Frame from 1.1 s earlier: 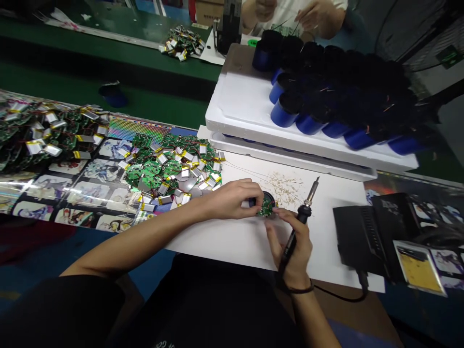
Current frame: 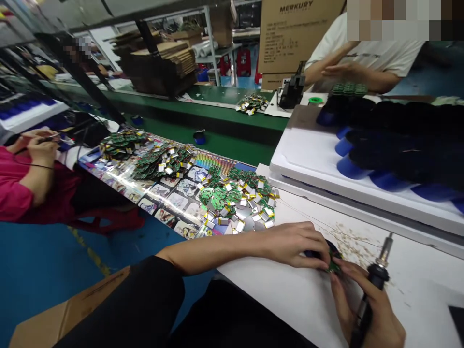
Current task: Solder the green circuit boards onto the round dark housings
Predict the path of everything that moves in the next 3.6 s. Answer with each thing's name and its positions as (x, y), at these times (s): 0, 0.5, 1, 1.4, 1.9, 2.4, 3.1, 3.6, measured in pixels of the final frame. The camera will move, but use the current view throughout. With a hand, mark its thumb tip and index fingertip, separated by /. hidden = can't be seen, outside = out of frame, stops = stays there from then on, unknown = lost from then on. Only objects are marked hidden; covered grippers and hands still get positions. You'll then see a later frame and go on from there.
black soldering iron: (371, 293) (378, 300) outside outside outside outside outside outside
left hand: (329, 271)/(325, 268) (331, 269)/(327, 265) (329, 262)/(325, 265) stops
right hand: (327, 279)/(347, 264) (344, 288)/(347, 277) (428, 344)/(438, 340) (399, 342)/(404, 338) (389, 332)/(393, 332) (388, 326)/(390, 327) outside outside

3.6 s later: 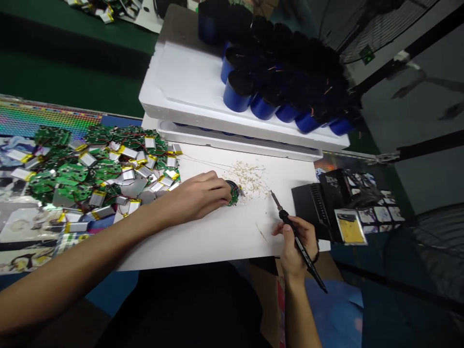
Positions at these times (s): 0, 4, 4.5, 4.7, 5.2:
black soldering iron: (293, 232) hidden hidden hidden (277, 219)
round dark housing: (231, 192) outside stops
green circuit board: (233, 195) outside stops
green circuit board: hidden hidden (78, 124) (46, 104) (240, 197)
left hand: (228, 201)/(228, 204) (103, 137)/(92, 138) (83, 130)/(70, 126) (44, 104)/(24, 96) (252, 207)/(238, 185)

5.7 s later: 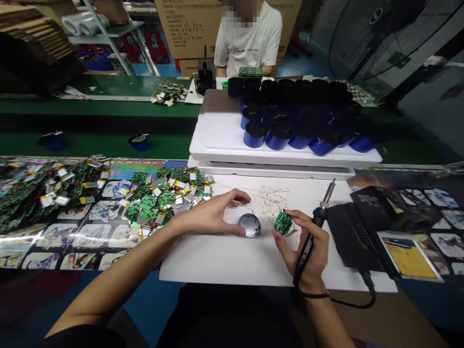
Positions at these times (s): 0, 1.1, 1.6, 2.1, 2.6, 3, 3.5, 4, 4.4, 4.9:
black soldering iron: (312, 235) (279, 224) (269, 226) (276, 228) (274, 222) stops
round dark housing: (249, 226) (247, 215) stops
green circuit board: (283, 223) (256, 218) (247, 218) (249, 221) stops
left hand: (248, 235)/(251, 202) (244, 215)/(245, 215) (251, 214)/(244, 212) (252, 220)/(245, 218) (250, 222)/(247, 220) stops
right hand: (273, 231)/(296, 220) (254, 229)/(260, 215) (253, 226)/(252, 218) (256, 227)/(255, 220) (254, 221)/(253, 215) stops

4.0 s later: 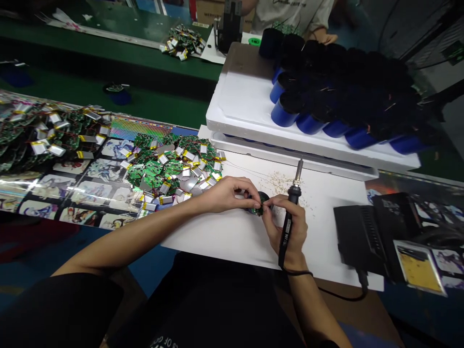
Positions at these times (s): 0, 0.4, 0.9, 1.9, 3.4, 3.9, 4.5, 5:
black soldering iron: (291, 211) (291, 211) (290, 210) (290, 211) (325, 243) (316, 239) (315, 239) (334, 237)
left hand: (260, 208)/(260, 205) (261, 208)/(260, 205) (261, 208)/(261, 205) (261, 211)/(265, 198) (252, 204)/(253, 209) stops
right hand: (265, 208)/(274, 202) (264, 208)/(274, 202) (263, 209)/(273, 203) (265, 207)/(269, 203) (305, 233)/(308, 227) (292, 230)/(295, 226) (293, 227)/(296, 224) (319, 228)/(319, 213)

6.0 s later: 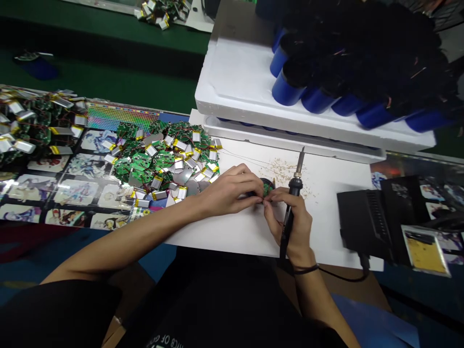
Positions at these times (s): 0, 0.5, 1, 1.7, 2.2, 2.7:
black soldering iron: (291, 205) (323, 223) (328, 255) (324, 251) (331, 244) (337, 238)
right hand: (265, 204)/(269, 199) (308, 218)/(306, 207) (312, 243)/(312, 233) (309, 236)/(306, 228) unknown

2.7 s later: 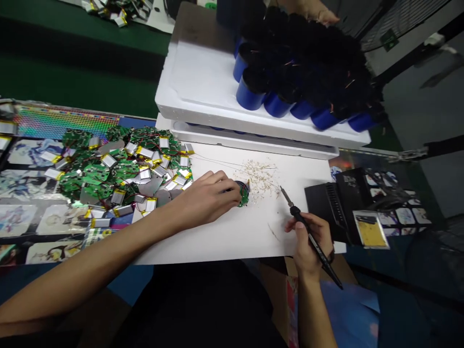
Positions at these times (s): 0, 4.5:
round dark housing: (240, 193) (52, 71)
green circuit board: (244, 196) (49, 59)
left hand: (238, 200)/(237, 201) (144, 136)/(138, 127)

